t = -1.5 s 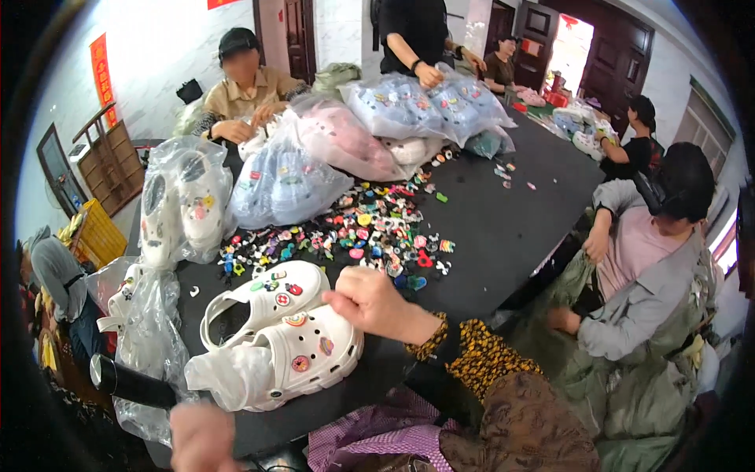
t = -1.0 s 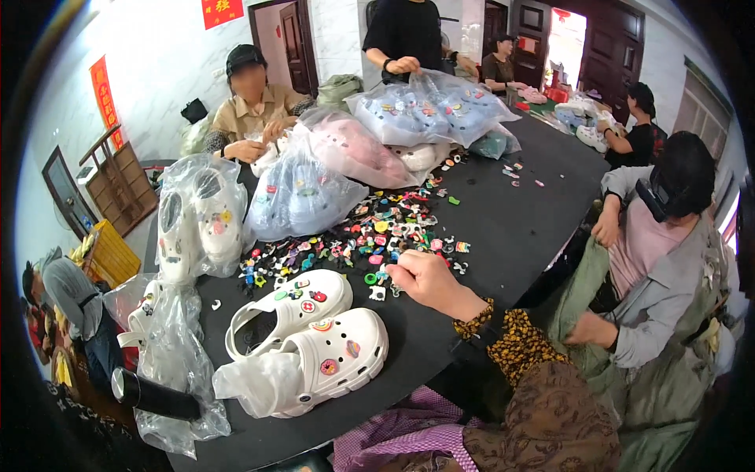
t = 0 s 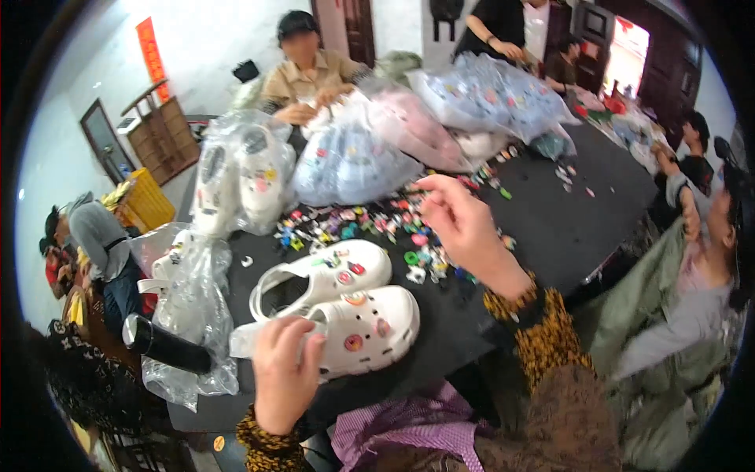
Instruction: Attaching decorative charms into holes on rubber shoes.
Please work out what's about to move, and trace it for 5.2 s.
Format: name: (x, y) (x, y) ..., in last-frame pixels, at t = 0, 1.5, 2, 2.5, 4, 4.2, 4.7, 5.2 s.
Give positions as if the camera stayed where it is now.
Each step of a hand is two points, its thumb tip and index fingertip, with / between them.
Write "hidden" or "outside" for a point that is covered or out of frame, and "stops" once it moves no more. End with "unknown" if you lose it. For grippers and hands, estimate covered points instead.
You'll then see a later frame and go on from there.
left hand: (316, 342)/(308, 331) (309, 307)/(299, 294) (321, 311)/(313, 305) (328, 312)/(319, 309) (336, 310)/(320, 287) (338, 311)/(320, 289) (341, 313)/(323, 296) (344, 312)/(326, 295)
right hand: (423, 211)/(425, 191) (333, 277)/(324, 270) (314, 265)/(320, 259) (318, 265)/(320, 257) (371, 279)/(359, 266) (374, 284)/(356, 268) (370, 285)/(368, 275) (369, 286)/(370, 278)

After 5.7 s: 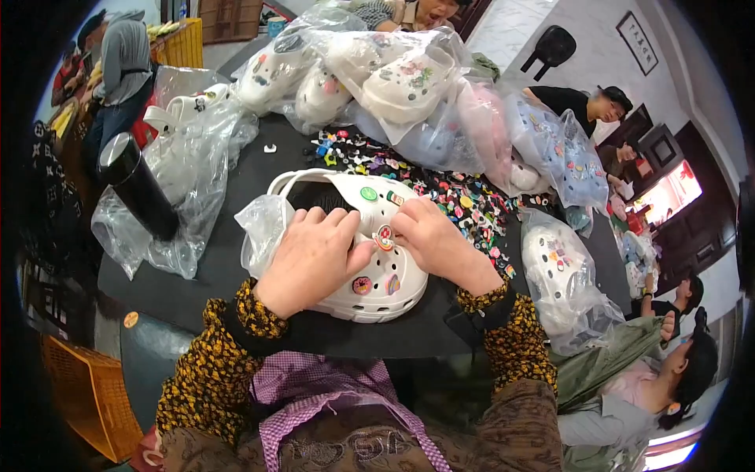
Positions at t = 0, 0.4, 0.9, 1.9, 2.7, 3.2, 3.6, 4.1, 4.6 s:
left hand: (362, 248)/(350, 226) (365, 247)/(351, 227) (364, 246)/(353, 220) (364, 253)/(353, 233) (352, 249)/(351, 224) (352, 250)/(349, 227) (352, 249)/(347, 229) (346, 240)/(345, 213) (350, 280)/(344, 239)
right hand: (396, 240)/(398, 230) (396, 240)/(399, 232) (402, 236)/(404, 229) (374, 190)/(377, 186) (376, 189)/(383, 182) (383, 184)/(389, 176) (389, 177)/(394, 172) (465, 181)/(463, 177) (485, 186)/(478, 181)

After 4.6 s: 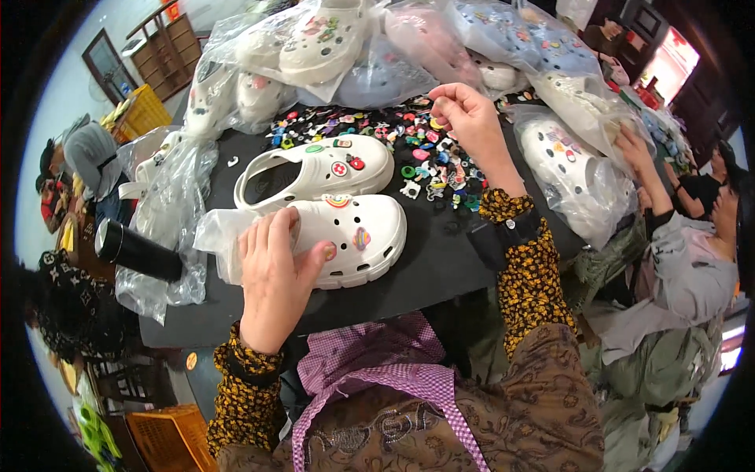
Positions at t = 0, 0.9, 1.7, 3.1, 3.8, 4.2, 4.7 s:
white clog with rainbow charm and plastic stuffing: (323, 241) (330, 238) (331, 239) (324, 242) (324, 260) stops
green ring-shaped charm: (408, 172) (408, 172) hidden (365, 212) (376, 235) (376, 237) (365, 230)
left hand: (322, 249)/(295, 213) (307, 245)/(288, 229) (310, 247)/(290, 226) (317, 245)/(299, 224) (319, 287)/(304, 275) (319, 286)/(305, 275) (317, 270)/(304, 260)
right hand: (437, 99)/(428, 97) (423, 161)/(418, 161) (406, 181)/(406, 171) (377, 209)/(362, 199) (387, 245)/(384, 231) (387, 245)/(387, 235) (379, 244)/(374, 234)

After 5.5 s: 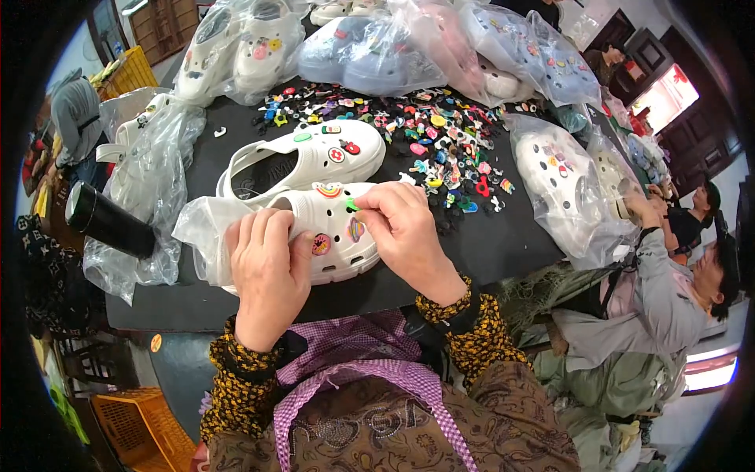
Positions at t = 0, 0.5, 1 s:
green ring-shaped charm: (352, 205) (351, 191) (340, 191)
right hand: (362, 215)/(363, 207) (362, 200)/(363, 191) (352, 213)/(355, 201)

